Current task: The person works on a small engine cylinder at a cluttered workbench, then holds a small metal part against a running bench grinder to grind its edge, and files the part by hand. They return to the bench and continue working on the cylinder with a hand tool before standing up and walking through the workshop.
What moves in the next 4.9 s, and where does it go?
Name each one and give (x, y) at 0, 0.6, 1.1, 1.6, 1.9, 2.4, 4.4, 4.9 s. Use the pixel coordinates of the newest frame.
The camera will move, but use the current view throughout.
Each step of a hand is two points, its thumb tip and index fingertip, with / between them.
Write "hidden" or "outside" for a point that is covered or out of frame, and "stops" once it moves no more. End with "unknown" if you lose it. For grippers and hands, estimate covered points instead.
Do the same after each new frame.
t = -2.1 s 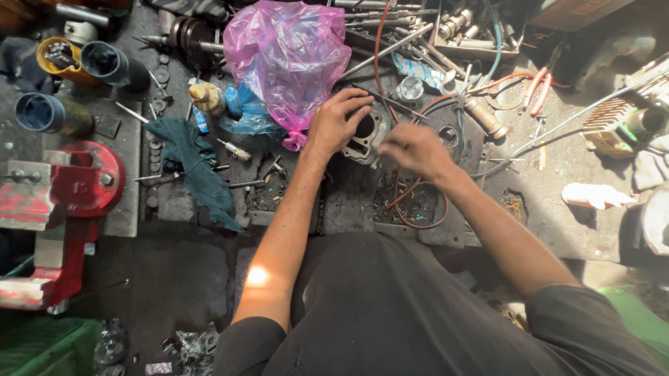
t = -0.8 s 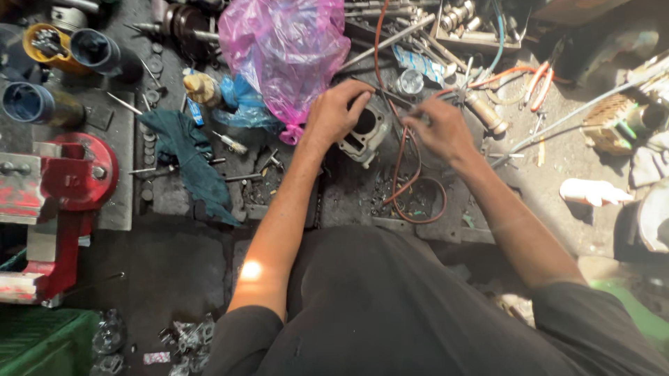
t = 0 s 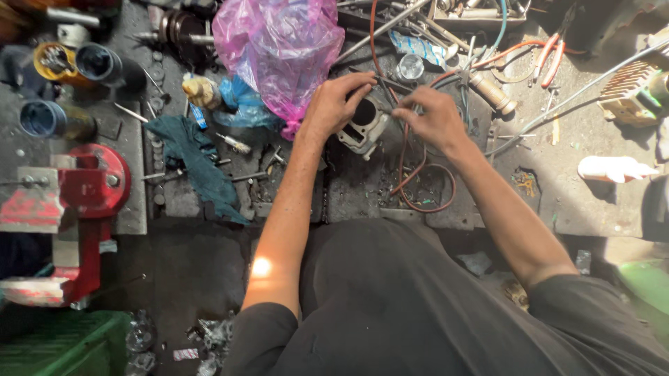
small engine cylinder: (363, 122) (363, 114) (371, 110) (373, 112) (374, 112) (373, 112) hidden hidden
yellow-handled scraper knife: (395, 131) (411, 122) (379, 128) (379, 135) (384, 131) (381, 133) hidden hidden
left hand: (368, 87)/(372, 78) (351, 100)/(346, 88) (371, 83)/(365, 69) stops
right hand: (386, 130)/(392, 122) (414, 128)/(416, 121) (385, 132)/(389, 126) (385, 138)/(390, 131) (392, 133)/(396, 126) (390, 127)/(394, 121) (399, 116)/(407, 109) (394, 121)/(406, 117)

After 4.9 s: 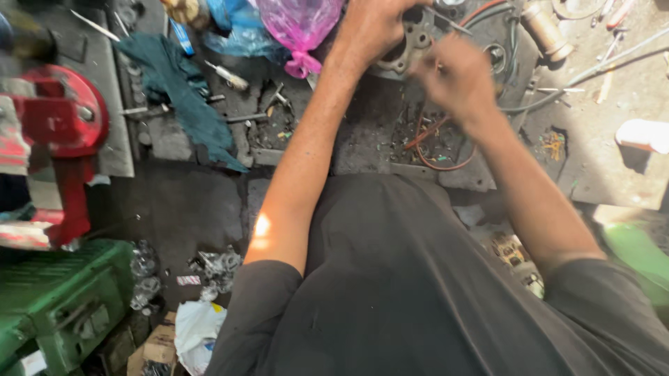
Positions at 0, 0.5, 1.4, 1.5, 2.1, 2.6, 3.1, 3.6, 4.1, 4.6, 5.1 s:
small engine cylinder: hidden hidden (392, 43) (397, 45) (394, 43) (388, 47) (386, 47) (379, 41) (380, 38) (370, 40) (381, 36)
yellow-handled scraper knife: hidden (401, 66) (413, 62) (422, 47) (430, 47) (397, 71) (393, 69) (399, 72) (404, 75) (379, 65) (385, 51)
right hand: (417, 61)/(432, 56) (413, 65)/(426, 62) (420, 62)/(430, 54) (420, 60)/(430, 53) (436, 54)/(447, 48) (404, 71)/(407, 57) (404, 65)/(405, 53) (480, 3)/outside (406, 79)/(408, 74) (381, 65)/(385, 59) (384, 58)/(386, 49)

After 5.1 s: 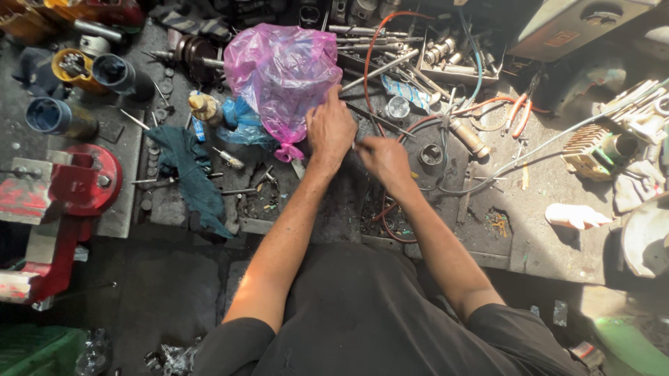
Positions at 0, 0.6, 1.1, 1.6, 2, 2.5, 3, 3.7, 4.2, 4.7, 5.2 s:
small engine cylinder: (353, 136) (348, 131) (349, 130) (332, 138) (350, 130) (352, 178) (362, 177) (354, 180) (354, 180) (354, 180) (338, 162)
yellow-handled scraper knife: (356, 145) (357, 138) (379, 160) (401, 182) (408, 190) (460, 169) (514, 146) stops
dark teal rag: (192, 175) (192, 175) (192, 175) (192, 175) (192, 175) (192, 175) (192, 175) (227, 192) (258, 198) (220, 183) (220, 183)
left hand: (343, 105)/(338, 88) (344, 107)/(344, 97) (342, 106)/(344, 99) (330, 103)/(296, 90) (361, 132)/(345, 104) (343, 211)/(342, 187) (332, 194)/(327, 178) (254, 206)/(247, 189) (255, 186)/(247, 173) (291, 167)/(296, 154) (324, 155)/(328, 136)
right hand: (357, 152)/(359, 145) (356, 153)/(356, 150) (354, 148)/(359, 148) (402, 179)/(399, 180) (402, 190)/(398, 190) (489, 157)/(496, 145) (378, 201)/(377, 184) (297, 213)/(297, 166) (276, 235)/(271, 234) (294, 238)/(294, 226) (363, 270)/(363, 257)

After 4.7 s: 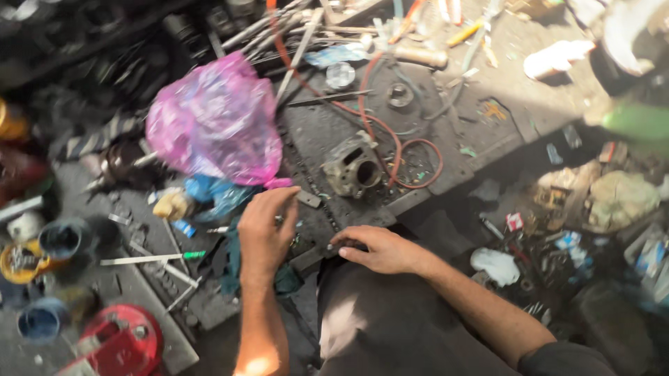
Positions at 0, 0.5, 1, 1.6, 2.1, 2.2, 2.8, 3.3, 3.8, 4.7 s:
small engine cylinder: (353, 169) (324, 160) (328, 156) (345, 170) (359, 165) (359, 165) (359, 165) (359, 165) (335, 172) outside
shiny silver piston: (340, 75) (340, 75) (340, 75) (340, 75) (335, 78) (330, 80) (333, 158) (325, 164) (310, 185) (625, 153)
left hand: (295, 200)/(291, 187) (306, 161)/(296, 142) (307, 159)/(302, 134) (324, 154)/(315, 124) (333, 66)/(317, 64) (324, 63)/(308, 67) (340, 152)/(321, 151) (347, 168)/(301, 139) (329, 177)/(293, 154) (623, 178)/(658, 131)
right hand: (340, 253)/(332, 243) (415, 236)/(405, 224) (559, 231)/(546, 218) (561, 210)/(544, 202) (545, 201)/(530, 192) (538, 206)/(523, 197) (523, 197)/(507, 189) (516, 220)/(499, 212) (485, 200)/(470, 194) (625, 141)/(594, 114)

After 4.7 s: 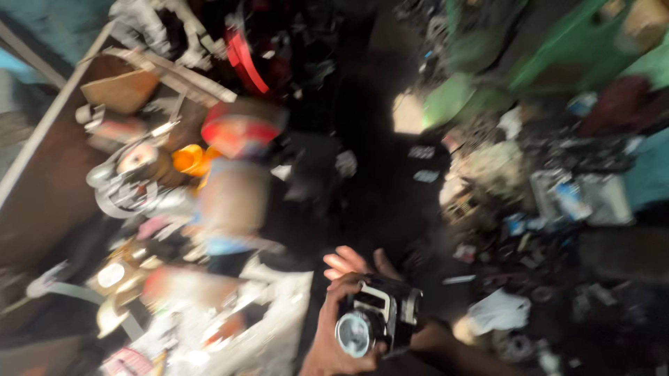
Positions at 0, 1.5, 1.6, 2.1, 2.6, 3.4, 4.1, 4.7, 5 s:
small engine cylinder: (383, 315) outside outside outside outside outside outside stops
shiny silver piston: (356, 333) outside outside outside outside outside outside stops
left hand: (384, 346)/(357, 291) outside outside outside outside outside outside outside outside
right hand: (385, 256)/(347, 256) outside outside outside outside outside outside outside outside

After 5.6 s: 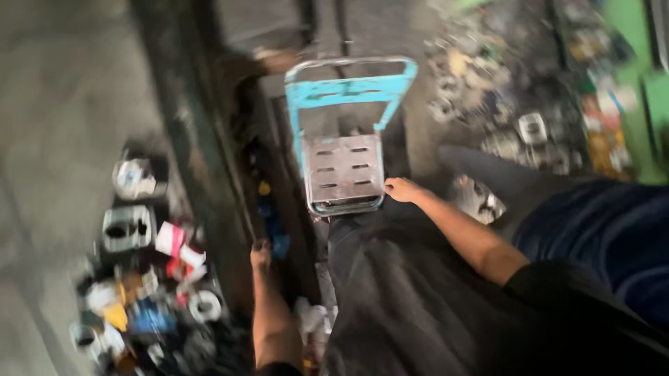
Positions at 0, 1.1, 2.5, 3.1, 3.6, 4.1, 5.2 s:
left hand: (271, 221)/(273, 221) (491, 137)/(486, 131) (523, 347)/(516, 343) outside outside outside outside
right hand: (373, 184)/(374, 183) (540, 227)/(530, 230) (492, 335)/(480, 325) outside outside outside outside

